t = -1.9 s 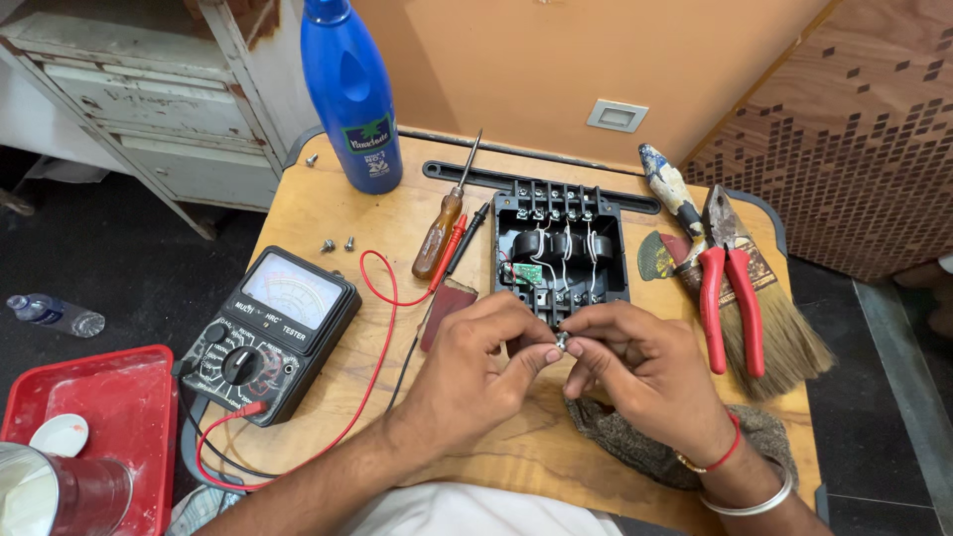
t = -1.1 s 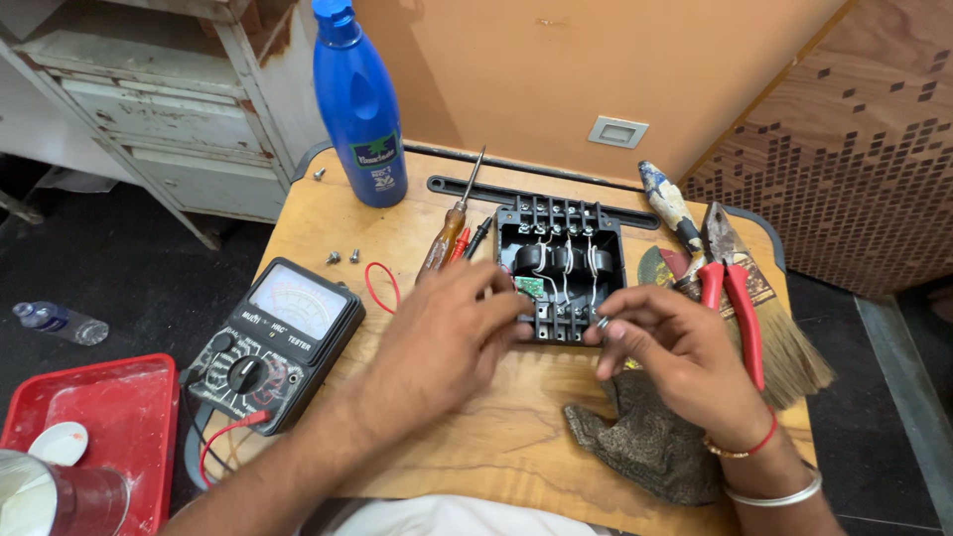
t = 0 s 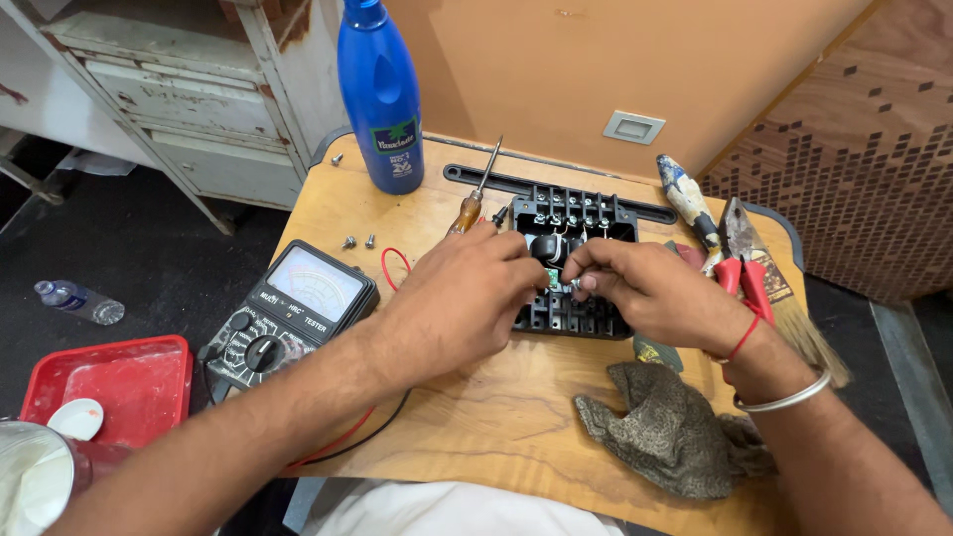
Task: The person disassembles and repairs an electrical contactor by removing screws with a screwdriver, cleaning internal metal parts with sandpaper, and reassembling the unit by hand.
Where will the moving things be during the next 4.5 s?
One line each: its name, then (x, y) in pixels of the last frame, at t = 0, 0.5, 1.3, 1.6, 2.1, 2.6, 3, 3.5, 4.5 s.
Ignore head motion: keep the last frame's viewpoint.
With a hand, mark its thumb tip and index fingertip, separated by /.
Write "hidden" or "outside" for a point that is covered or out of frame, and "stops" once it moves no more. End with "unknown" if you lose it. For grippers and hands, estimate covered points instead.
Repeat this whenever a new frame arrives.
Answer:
left hand: (520, 304)/(532, 292) (563, 306)/(556, 293) (560, 301)/(567, 274) (559, 304)/(565, 275) (533, 277)/(540, 253) (525, 279)/(529, 263) (523, 290)/(528, 277) (524, 302)/(532, 291) (517, 310)/(531, 292)
right hand: (588, 285)/(574, 282) (577, 286)/(562, 282) (618, 280)/(606, 261) (581, 309)/(590, 287) (577, 296)/(575, 280) (565, 298)/(566, 290) (562, 302)/(563, 297) stops

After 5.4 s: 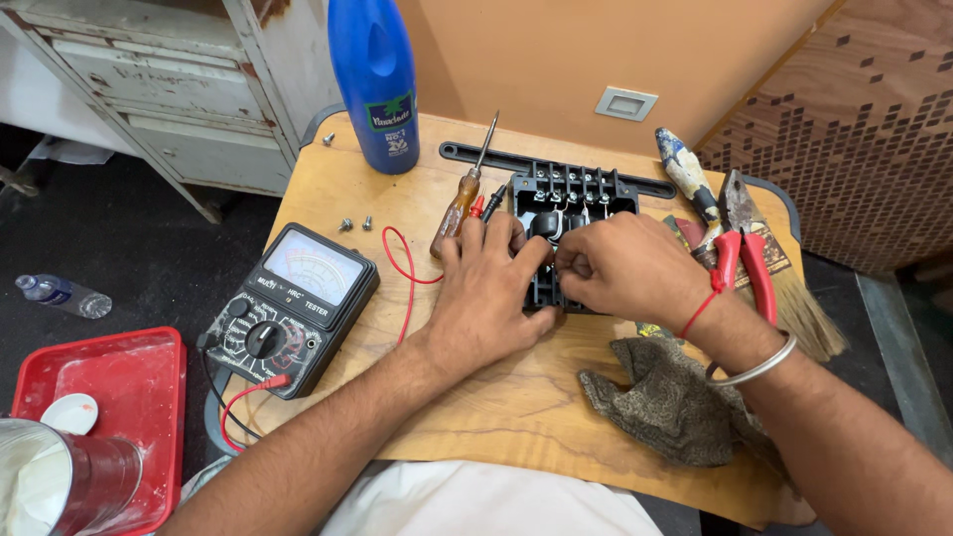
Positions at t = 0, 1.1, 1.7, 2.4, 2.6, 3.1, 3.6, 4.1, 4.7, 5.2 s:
amber-handled screwdriver: (468, 188) (468, 188) (465, 208) (461, 184) (620, 85) (703, 211) (683, 227) (668, 242) (672, 232) (692, 221)
left hand: (548, 318)/(542, 256) (558, 319)/(556, 264) (560, 322)/(566, 272) (560, 318)/(564, 268) (556, 319)/(564, 271) (554, 322)/(562, 270) (552, 321)/(559, 271) (553, 321)/(562, 268) (552, 319)/(556, 261) (558, 320)/(563, 274)
right hand: (571, 278)/(569, 269) (590, 247)/(608, 248) (506, 212)/(459, 203) (494, 177)/(450, 143) (607, 123)/outside (684, 225)/(801, 130) (659, 252)/(772, 162) (649, 268)/(760, 198) (656, 247)/(785, 184) (673, 223)/(811, 152)

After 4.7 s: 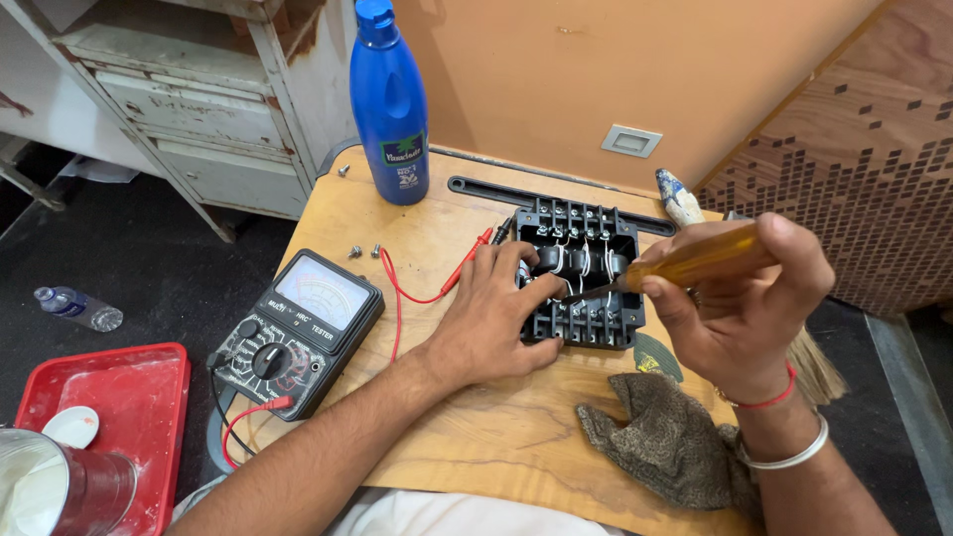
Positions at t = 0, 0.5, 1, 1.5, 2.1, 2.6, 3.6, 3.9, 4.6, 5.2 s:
amber-handled screwdriver: (660, 270) (679, 259) (673, 239) (663, 241) (645, 255) (638, 263) (632, 254) (633, 264) (627, 258) (616, 255)
left hand: (551, 347)/(556, 291) (556, 348)/(562, 303) (555, 349)/(559, 299) (554, 349)/(551, 292) (552, 347)/(538, 276) (554, 352)/(547, 289) (553, 348)/(552, 293) stops
right hand: (648, 282)/(764, 229) (666, 259)/(788, 200) (651, 254)/(753, 175) (629, 239)/(714, 153) (626, 216)/(674, 156) (635, 217)/(676, 174) (633, 221)/(665, 163) (630, 220)/(657, 163) (621, 202)/(647, 159) (612, 210)/(644, 156)

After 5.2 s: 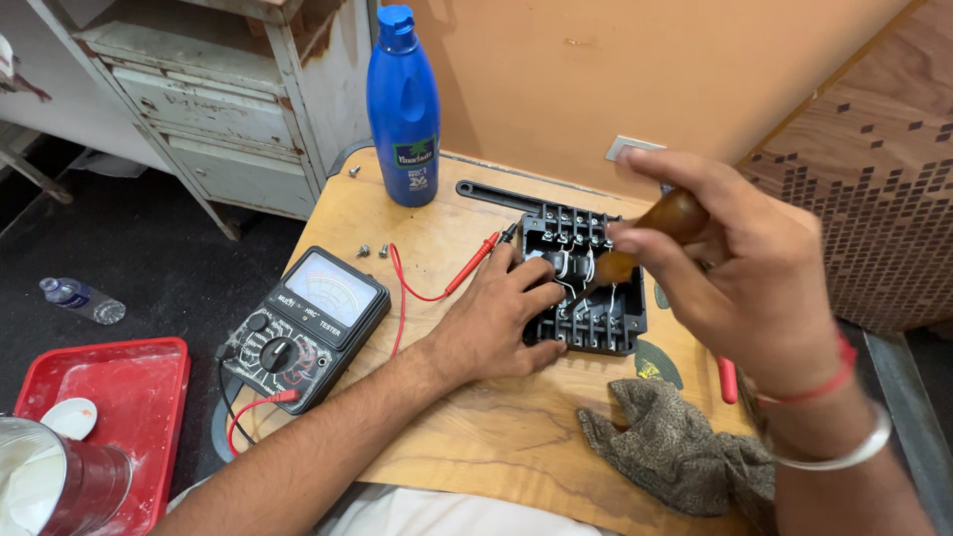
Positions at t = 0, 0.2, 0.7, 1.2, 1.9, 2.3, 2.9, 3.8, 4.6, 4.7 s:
amber-handled screwdriver: (624, 259) (624, 259) (630, 257) (633, 271) (643, 270) (631, 266) (656, 272) (648, 253) (656, 252) (651, 265)
right hand: (621, 215)/(654, 164) (625, 214)/(657, 171) (636, 213)/(663, 173) (631, 220)/(657, 178) (645, 217)/(674, 183) (630, 237)/(661, 191) (639, 240)/(665, 180) (644, 236)/(671, 175) (638, 236)/(664, 169) (639, 233)/(673, 177)

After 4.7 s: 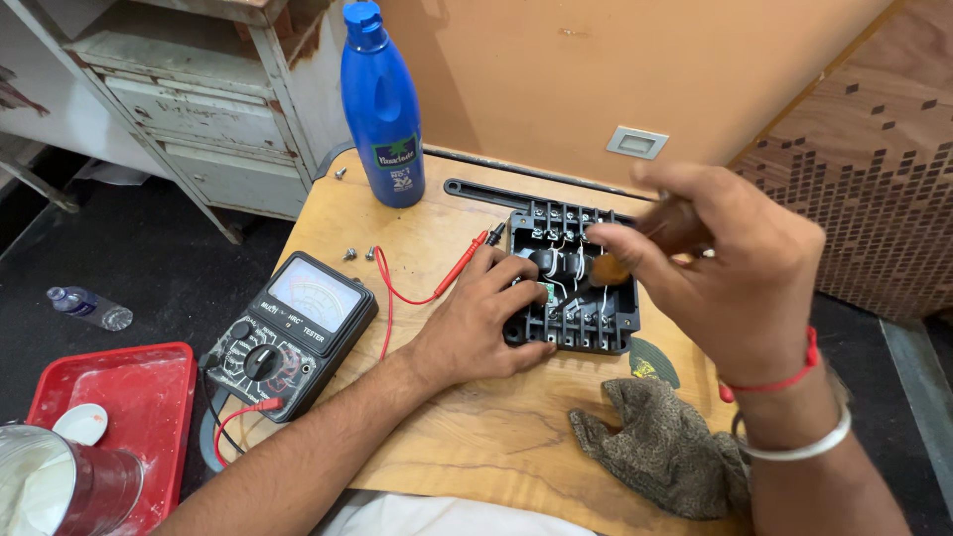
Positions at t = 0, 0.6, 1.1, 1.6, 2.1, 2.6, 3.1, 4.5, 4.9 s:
amber-handled screwdriver: (618, 262) (617, 253) (601, 252) (594, 249) (618, 243) (629, 234) (626, 231) (621, 233) (624, 198)
left hand: (545, 351)/(541, 298) (546, 352)/(541, 297) (545, 351)/(539, 298) (545, 354)/(540, 299) (545, 354)/(544, 298) (537, 297)/(537, 283) (502, 302)/(522, 298) (500, 325)/(484, 301) (458, 319)/(456, 304)
right hand: (605, 229)/(637, 169) (602, 231)/(626, 165) (597, 225)/(617, 157) (602, 233)/(596, 165) (610, 214)/(639, 136) (604, 223)/(639, 142) (599, 225)/(640, 136) (634, 193)/(664, 120) (661, 140)/(734, 86)

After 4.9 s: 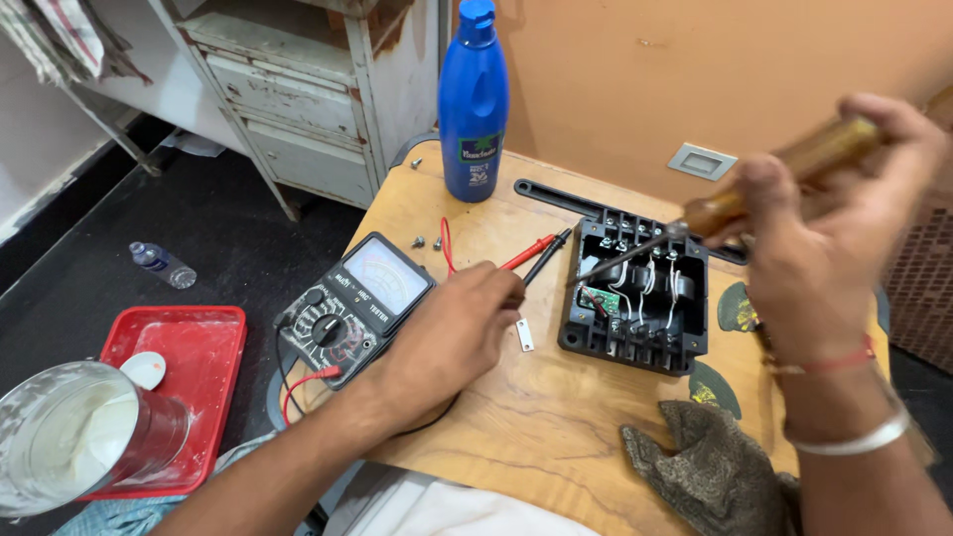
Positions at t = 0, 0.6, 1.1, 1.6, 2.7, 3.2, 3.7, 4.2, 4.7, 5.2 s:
amber-handled screwdriver: (724, 207) (506, 212) (494, 238) stops
folded dark red sandpaper: hidden (457, 269) (475, 295) (489, 303) (513, 338) (567, 385) (676, 320) (651, 304) (663, 298) (673, 293)
small flat metal contact strip: (524, 333) (524, 333) (524, 333) (516, 339) (586, 321) (594, 342) (578, 307) (617, 320) (628, 308) (640, 305)
left hand: (515, 314)/(515, 299) (470, 251)/(466, 225) (492, 280)/(494, 257) (502, 291)/(506, 274) (545, 332)/(552, 316) (581, 341)/(590, 337) (559, 300)/(569, 305) (618, 332)/(622, 325) (623, 314)/(627, 317) (634, 313)/(637, 314)
right hand: (759, 155)/(847, 107) (480, 190)/(514, 213) (549, 335)/(544, 317) (546, 356)/(532, 330) (593, 327)/(582, 324) (618, 340)/(625, 337) (680, 315)/(677, 296) (652, 310)/(683, 295) (653, 302)/(679, 304) (672, 292)/(706, 295)

